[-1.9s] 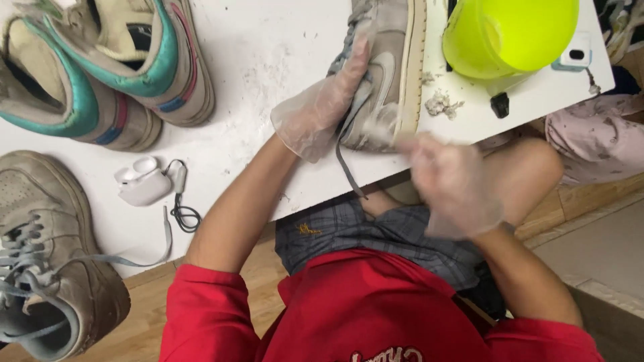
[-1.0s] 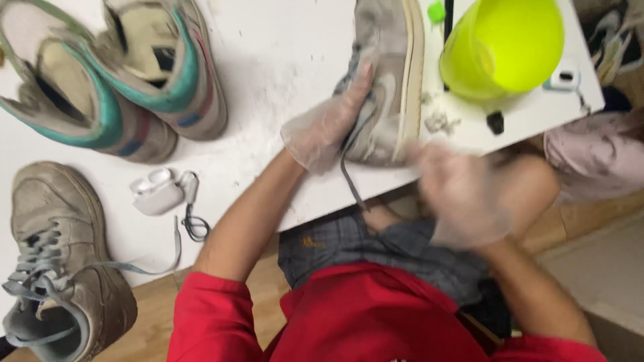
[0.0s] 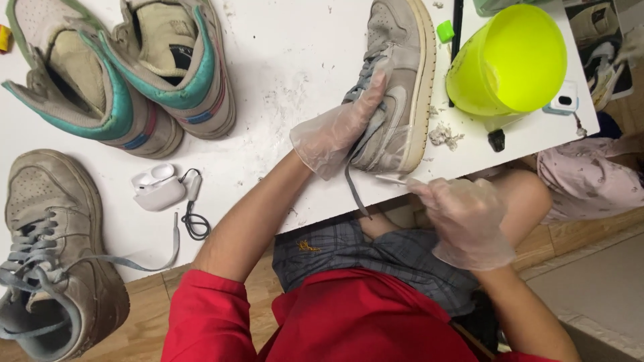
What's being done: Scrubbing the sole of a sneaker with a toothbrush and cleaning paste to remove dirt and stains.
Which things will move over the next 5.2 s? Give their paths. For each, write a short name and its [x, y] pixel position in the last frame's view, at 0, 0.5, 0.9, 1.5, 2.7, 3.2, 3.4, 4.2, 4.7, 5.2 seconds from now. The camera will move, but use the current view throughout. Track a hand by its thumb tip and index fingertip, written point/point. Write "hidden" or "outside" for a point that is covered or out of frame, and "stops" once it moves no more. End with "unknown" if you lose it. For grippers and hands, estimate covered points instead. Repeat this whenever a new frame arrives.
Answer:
white toothbrush: [404, 182] [385, 183] [400, 183] [384, 178] [399, 165] [408, 179] [391, 174] [413, 175] [407, 154] [415, 175]
grey low-top sneaker: [396, 86] [395, 104] [393, 101] [394, 101] [397, 98] stops
left hand: [402, 58]/[398, 96] [378, 79]/[394, 81] [374, 80]/[387, 79] [378, 78]/[402, 120] [382, 73]/[409, 111] [383, 69]/[390, 79] [383, 73]/[388, 99] [383, 72]/[407, 104] stops
right hand: [413, 192]/[439, 203] [393, 189]/[420, 191] [411, 189]/[420, 197] [391, 184]/[405, 202] [422, 174]/[413, 181] [416, 186]/[427, 208] [405, 182]/[407, 206] [423, 181]/[428, 208] [423, 162]/[428, 192] [426, 177]/[434, 210]

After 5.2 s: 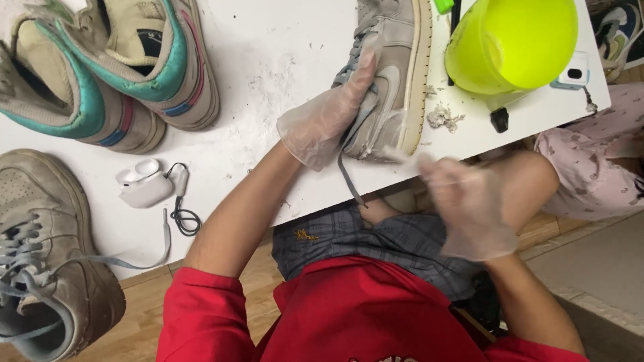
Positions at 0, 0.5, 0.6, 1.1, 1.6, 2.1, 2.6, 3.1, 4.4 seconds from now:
white toothbrush: [413, 161] [391, 160] [384, 166] [409, 167] [399, 158] [392, 168] [408, 164] [395, 161] [389, 169]
grey low-top sneaker: [390, 74] [392, 63] [389, 63] [392, 62] [391, 63] [393, 63] [393, 65] [396, 63] [393, 59]
left hand: [373, 50]/[401, 87] [384, 39]/[405, 88] [388, 37]/[405, 86] [410, 28]/[403, 80] [410, 31]/[407, 87] [407, 32]/[401, 87] [407, 32]/[398, 87] [412, 22]/[403, 84] [408, 20]/[399, 79]
right hand: [423, 163]/[433, 197] [400, 169]/[406, 186] [397, 174]/[408, 193] [413, 171]/[429, 192] [406, 164]/[415, 180] [398, 177]/[421, 197] [413, 171]/[433, 189] [406, 166]/[421, 187] [413, 177]/[421, 190]

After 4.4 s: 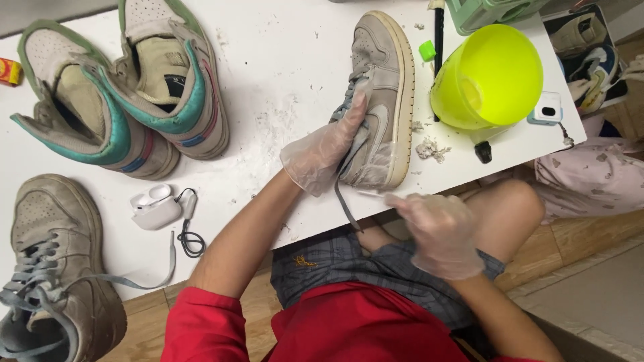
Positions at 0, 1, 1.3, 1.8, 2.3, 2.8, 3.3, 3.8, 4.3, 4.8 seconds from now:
white toothbrush: [382, 197] [378, 197] [393, 195] [384, 193] [403, 199] [393, 196] [389, 198] [410, 194] [413, 197] [395, 190]
grey low-top sneaker: [379, 103] [378, 119] [378, 107] [382, 104] [379, 102] [382, 103] [381, 104] [382, 105] [380, 106] [382, 110]
left hand: [388, 75]/[387, 118] [360, 98]/[393, 121] [382, 84]/[396, 126] [384, 70]/[383, 111] [377, 74]/[382, 117] [378, 77]/[382, 119] [392, 80]/[387, 122] [387, 79]/[383, 105] [379, 82]/[380, 85] [362, 95]/[375, 90]
right hand: [405, 204]/[413, 217] [384, 203]/[392, 187] [407, 200]/[405, 200] [392, 200]/[391, 195] [422, 210]/[420, 195] [414, 201]/[417, 203] [406, 197]/[412, 214] [426, 203]/[425, 209] [419, 203]/[419, 212] [414, 198]/[408, 208]

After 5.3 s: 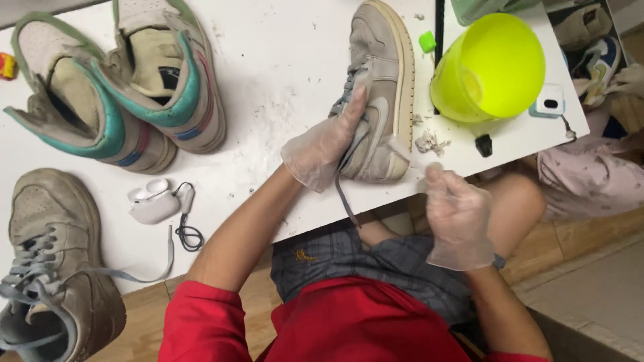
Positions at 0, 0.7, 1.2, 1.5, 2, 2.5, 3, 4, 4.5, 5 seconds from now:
white toothbrush: [415, 161] [399, 160] [395, 181] [387, 174] [399, 185] [406, 161] [385, 176] [414, 186] [403, 187] [390, 179]
left hand: [368, 72]/[393, 93] [386, 60]/[394, 109] [386, 62]/[385, 111] [375, 65]/[376, 108] [378, 61]/[387, 106] [363, 82]/[374, 90] [365, 78]/[372, 82] [373, 65]/[379, 109] [371, 67]/[373, 109] [378, 54]/[379, 96]
right hand: [430, 173]/[425, 198] [414, 171]/[409, 190] [410, 189]/[408, 202] [415, 184]/[410, 191] [415, 196]/[412, 202] [424, 177]/[420, 191] [406, 189]/[407, 194] [428, 196]/[434, 206] [426, 197]/[425, 200] [404, 188]/[407, 197]

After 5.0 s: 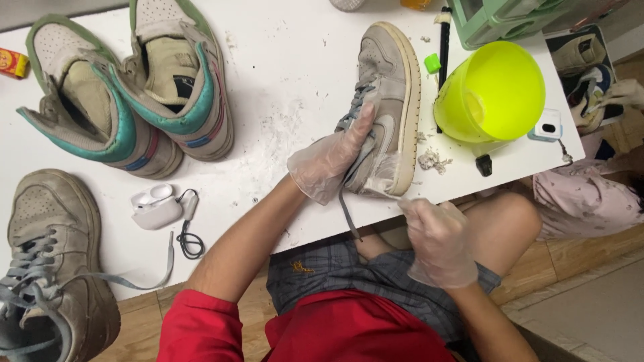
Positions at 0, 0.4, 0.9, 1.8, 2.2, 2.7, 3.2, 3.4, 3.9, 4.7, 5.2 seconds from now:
white toothbrush: [390, 196] [383, 202] [379, 204] [402, 201] [401, 203] [391, 201] [378, 197] [393, 202] [398, 202] [393, 208] [398, 203]
grey low-top sneaker: [385, 111] [384, 113] [383, 113] [382, 117] [382, 107] [384, 111] [384, 114] [382, 112] [382, 115] [383, 130] [381, 108]
left hand: [386, 80]/[383, 117] [394, 88]/[389, 128] [371, 101]/[371, 107] [369, 100]/[385, 120] [388, 89]/[390, 117] [386, 87]/[389, 130] [388, 85]/[396, 122] [387, 82]/[397, 117] [383, 85]/[402, 113] [368, 110]/[396, 127] [385, 86]/[382, 129]
right hand: [404, 206]/[406, 215] [399, 210]/[401, 221] [410, 209]/[414, 224] [426, 206]/[420, 214] [431, 207]/[437, 208] [410, 204]/[421, 219] [387, 203]/[401, 219] [402, 208]/[416, 219] [392, 206]/[409, 213] [393, 207]/[400, 220] [409, 205]/[424, 217]

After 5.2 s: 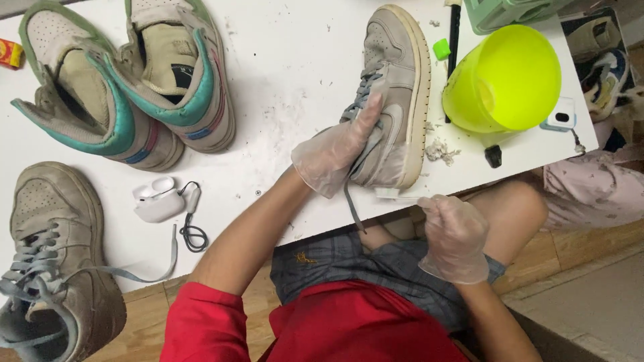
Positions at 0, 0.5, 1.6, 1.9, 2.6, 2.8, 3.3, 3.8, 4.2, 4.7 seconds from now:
white toothbrush: [406, 197] [411, 177] [413, 173] [431, 171] [424, 183] [406, 196] [430, 178] [413, 170] [415, 170] [400, 192]
grey low-top sneaker: [393, 99] [396, 102] [396, 103] [395, 101] [395, 112] [397, 115] [399, 104] stops
left hand: [400, 75]/[393, 121] [389, 86]/[384, 124] [400, 78]/[395, 127] [401, 76]/[394, 121] [380, 93]/[379, 100] [384, 93]/[399, 114] [396, 79]/[394, 122] [402, 80]/[400, 131] [402, 80]/[400, 130] [384, 82]/[384, 127]
right hand: [418, 199]/[433, 211] [431, 191]/[432, 212] [430, 186]/[428, 204] [443, 188]/[441, 205] [443, 193]/[438, 203] [428, 201]/[425, 207] [443, 186]/[450, 209] [428, 185]/[428, 201] [433, 186]/[432, 206] [420, 202]/[425, 216]

